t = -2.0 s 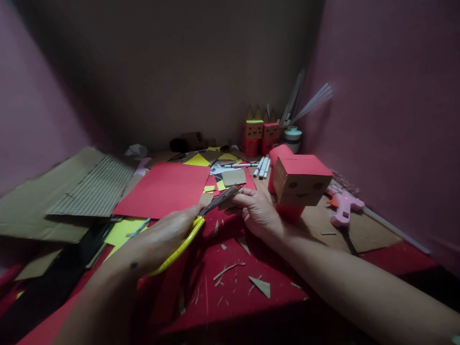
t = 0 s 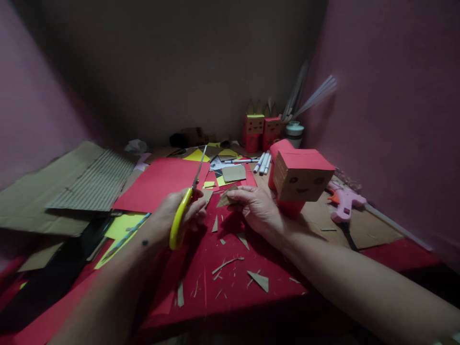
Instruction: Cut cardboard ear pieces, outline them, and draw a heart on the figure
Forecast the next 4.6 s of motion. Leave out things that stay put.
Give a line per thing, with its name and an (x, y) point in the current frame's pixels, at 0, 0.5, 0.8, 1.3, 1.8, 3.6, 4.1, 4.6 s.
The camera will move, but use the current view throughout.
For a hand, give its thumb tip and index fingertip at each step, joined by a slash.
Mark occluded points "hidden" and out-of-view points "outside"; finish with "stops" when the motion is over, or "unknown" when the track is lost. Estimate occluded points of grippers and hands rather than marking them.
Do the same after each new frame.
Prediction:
small brown cardboard ear piece: (224, 199) (221, 197) (221, 197) (218, 208) (218, 214) (230, 185) (232, 188) (227, 199)
left hand: (208, 199)/(206, 201) (223, 202)/(205, 187) (221, 201)/(205, 186) (216, 210)/(208, 194) (218, 213)/(210, 197) unknown
right hand: (221, 190)/(227, 194) (218, 197)/(224, 197) (217, 199)/(221, 197) (213, 213)/(222, 210) (215, 218)/(221, 218) (224, 180)/(226, 185) (223, 186)/(229, 187) (219, 195)/(227, 196)

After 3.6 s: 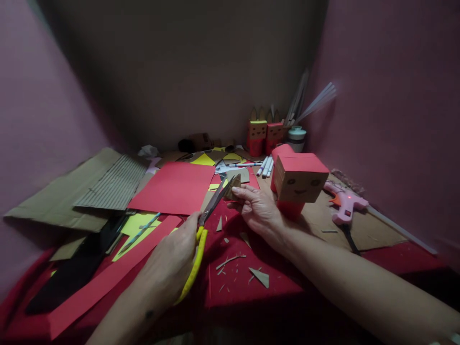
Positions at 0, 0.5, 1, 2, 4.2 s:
small brown cardboard ear piece: (233, 187) (235, 190) (230, 200) stops
right hand: (228, 182)/(229, 187) (227, 188)/(232, 188) (223, 196)/(230, 197) (226, 199)/(232, 197) (226, 188)/(222, 190)

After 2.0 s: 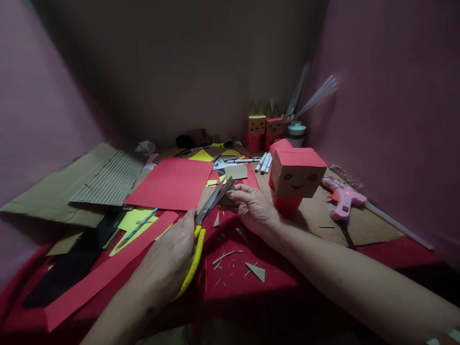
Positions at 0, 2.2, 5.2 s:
left hand: (195, 231)/(200, 220) (196, 229)/(205, 212) unknown
right hand: (222, 194)/(229, 193) (224, 183)/(220, 186) (212, 199)/(213, 202)

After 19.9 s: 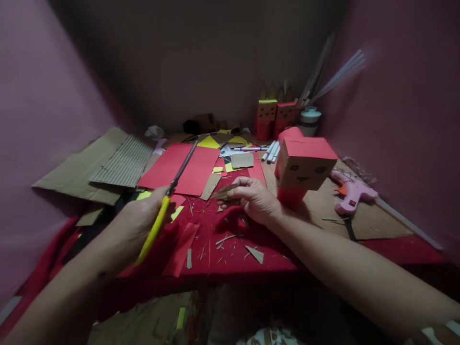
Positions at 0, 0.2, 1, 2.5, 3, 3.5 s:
yellow-handled scissors: hidden (176, 190) (196, 180) (200, 180) (211, 182) (206, 176)
small brown cardboard ear piece: (224, 193) (222, 192) (226, 192) (224, 207) (224, 216) (228, 208)
right hand: (223, 196)/(233, 193) (224, 195)/(230, 193) (222, 196)/(228, 193) (217, 202)/(225, 205) (219, 206)/(225, 216) (215, 197)/(215, 198)

